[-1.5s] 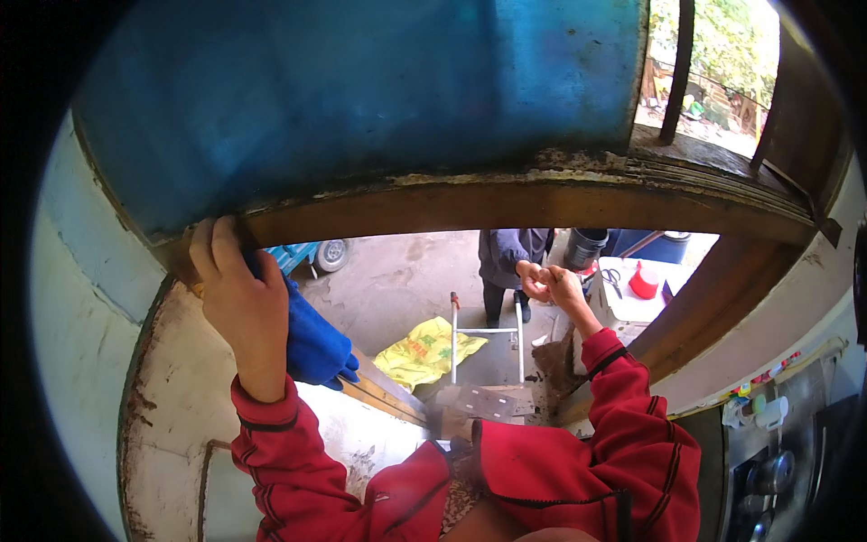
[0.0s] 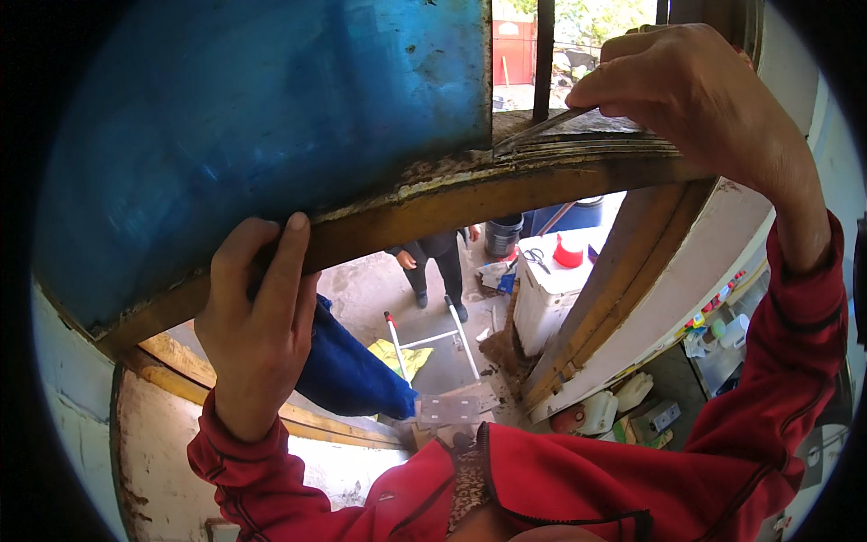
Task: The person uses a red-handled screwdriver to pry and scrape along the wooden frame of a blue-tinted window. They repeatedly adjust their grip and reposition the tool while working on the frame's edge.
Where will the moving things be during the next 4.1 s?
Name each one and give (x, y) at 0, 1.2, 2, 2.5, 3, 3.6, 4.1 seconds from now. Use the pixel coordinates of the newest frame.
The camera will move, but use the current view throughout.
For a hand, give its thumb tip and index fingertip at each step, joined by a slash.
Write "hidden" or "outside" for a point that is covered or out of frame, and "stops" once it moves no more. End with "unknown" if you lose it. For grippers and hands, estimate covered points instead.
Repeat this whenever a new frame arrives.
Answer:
red-handled screwdriver: (596, 103) (608, 119) (593, 105) (599, 97) (684, 125) (621, 100) (585, 98)
blue cloth: (345, 369) (324, 359) (340, 352) (339, 346) (347, 353) (343, 358) (348, 347)
right hand: (608, 111)/(585, 100) (601, 105)/(569, 98) (599, 105)/(571, 116) (586, 129)/(572, 120) (667, 145)/(636, 125) (604, 114)/(571, 99) (571, 133)/(581, 134)

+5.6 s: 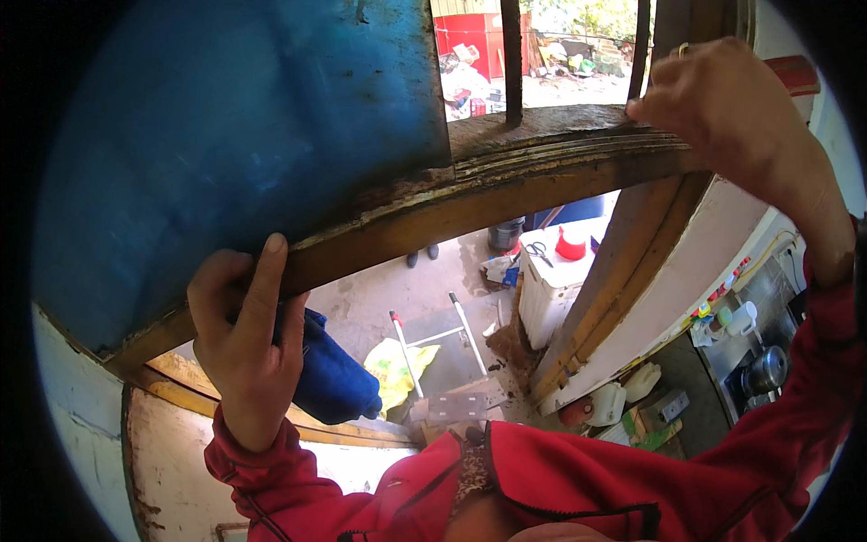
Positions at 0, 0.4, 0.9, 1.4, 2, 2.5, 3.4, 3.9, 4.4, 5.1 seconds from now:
red-handled screwdriver: (704, 95) (553, 96) (549, 87) (552, 86) (567, 98) (571, 82) (584, 88) (590, 91) (572, 89) (649, 98)
blue cloth: (329, 374) (327, 377) (331, 367) (336, 361) (330, 367) (330, 370) (340, 352) (339, 360) (333, 365) (332, 365)
right hand: (669, 119)/(643, 105) (518, 119)/(499, 115) (533, 133)/(479, 77) (534, 111)/(497, 127) (546, 138)/(504, 128) (538, 141)/(531, 130) (449, 90)/(444, 79) (588, 138)/(545, 109) (533, 132)/(482, 124) (606, 125)/(577, 110)

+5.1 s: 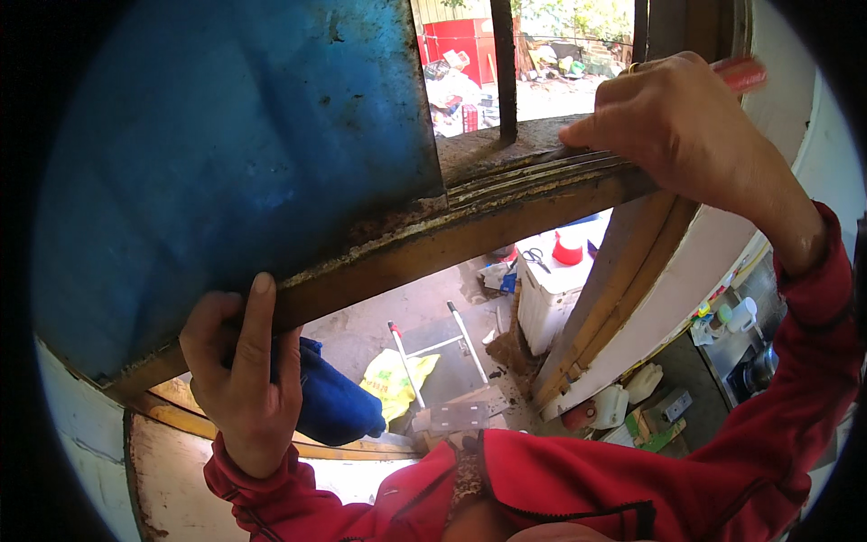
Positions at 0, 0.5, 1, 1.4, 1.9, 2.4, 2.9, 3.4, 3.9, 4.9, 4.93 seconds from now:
red-handled screwdriver: (650, 108) (589, 100) (713, 114) (698, 122) (735, 138) (759, 153) (657, 319) (549, 452) (549, 456) (702, 290) (707, 281)
blue cloth: (331, 397) (337, 392) (341, 389) (341, 393) (344, 393) (345, 396) (353, 374) (352, 386) stops
left hand: (283, 323)/(268, 277) (279, 325)/(264, 279) (283, 320)/(255, 280) (280, 323)/(251, 282) (277, 317)/(251, 279) (272, 314)/(247, 280) (288, 305)/(255, 268) (275, 308)/(234, 274) stops
right hand: (605, 139)/(575, 123) (563, 138)/(531, 128) (660, 131)/(638, 124) (648, 136)/(625, 127) (676, 146)/(661, 131) (695, 146)/(686, 132) (683, 259)/(667, 243) (543, 423)/(534, 418) (552, 443)/(538, 444) (680, 289)/(676, 287) (684, 281)/(680, 278)

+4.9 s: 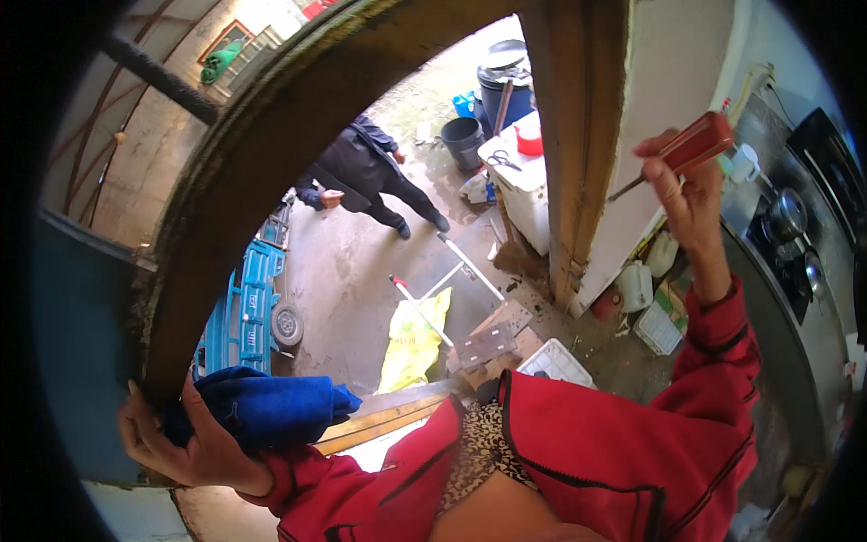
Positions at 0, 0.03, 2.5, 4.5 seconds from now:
red-handled screwdriver: (680, 154) (683, 141) (706, 68) (706, 57)
blue cloth: (271, 409) (269, 408) (193, 463) (188, 453)
right hand: (645, 160)/(642, 157) (647, 147)/(643, 144) (717, 54)/(700, 37) (694, 58)/(688, 35)

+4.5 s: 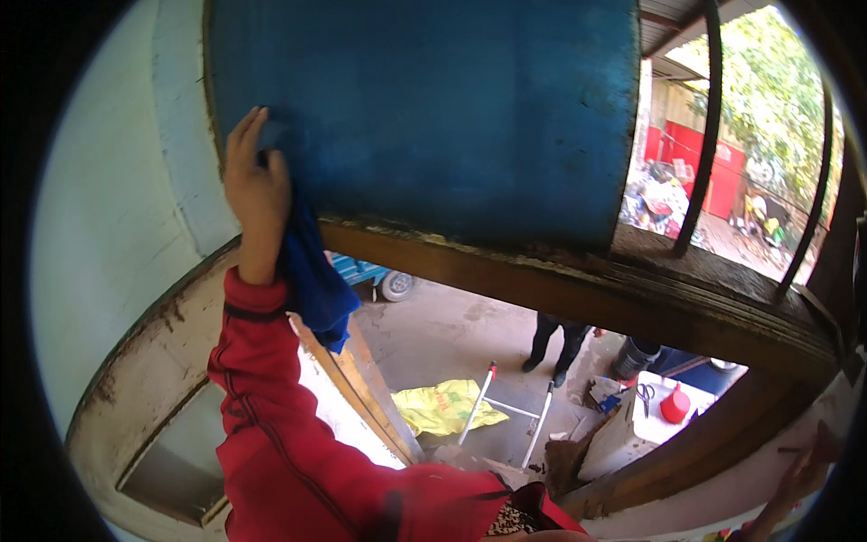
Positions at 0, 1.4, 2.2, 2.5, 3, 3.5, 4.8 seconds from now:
red-handled screwdriver: (818, 450) (689, 12) (673, 20) (664, 8) (649, 12) outside outside
blue cloth: (312, 271) (266, 220) (236, 219) (243, 206) (240, 208) (243, 198) (251, 200)
left hand: (263, 150)/(265, 107) (227, 117)/(221, 109) (201, 115)/(206, 111) (207, 108)/(214, 109) (210, 107)/(216, 109) (212, 100)/(211, 90) (221, 102)/(220, 91)
right hand: (812, 447)/(824, 428) (621, 24)/(661, 46) (596, 25)/(617, 39) (589, 21)/(627, 41) (589, 25)/(620, 44) outside/(624, 3) outside

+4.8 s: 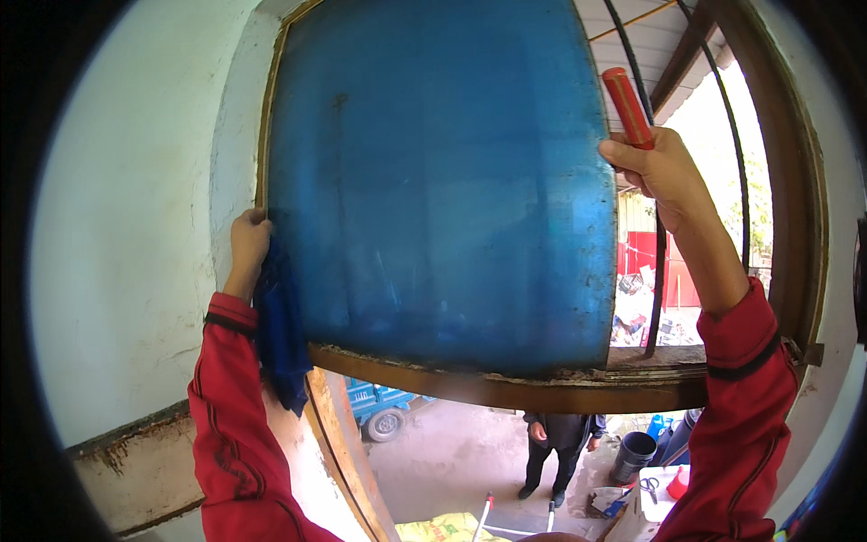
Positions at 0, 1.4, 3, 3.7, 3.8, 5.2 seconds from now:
red-handled screwdriver: (637, 130) (639, 137) hidden (728, 210) (727, 207) (748, 304)
blue cloth: (282, 325) (279, 324) (257, 332) (310, 341) (311, 347) (502, 455)
left hand: (265, 223)/(263, 211) (275, 225)/(264, 212) (274, 216)/(261, 188) (338, 244)/(320, 188) (349, 251)/(335, 189) (518, 414)/(545, 378)

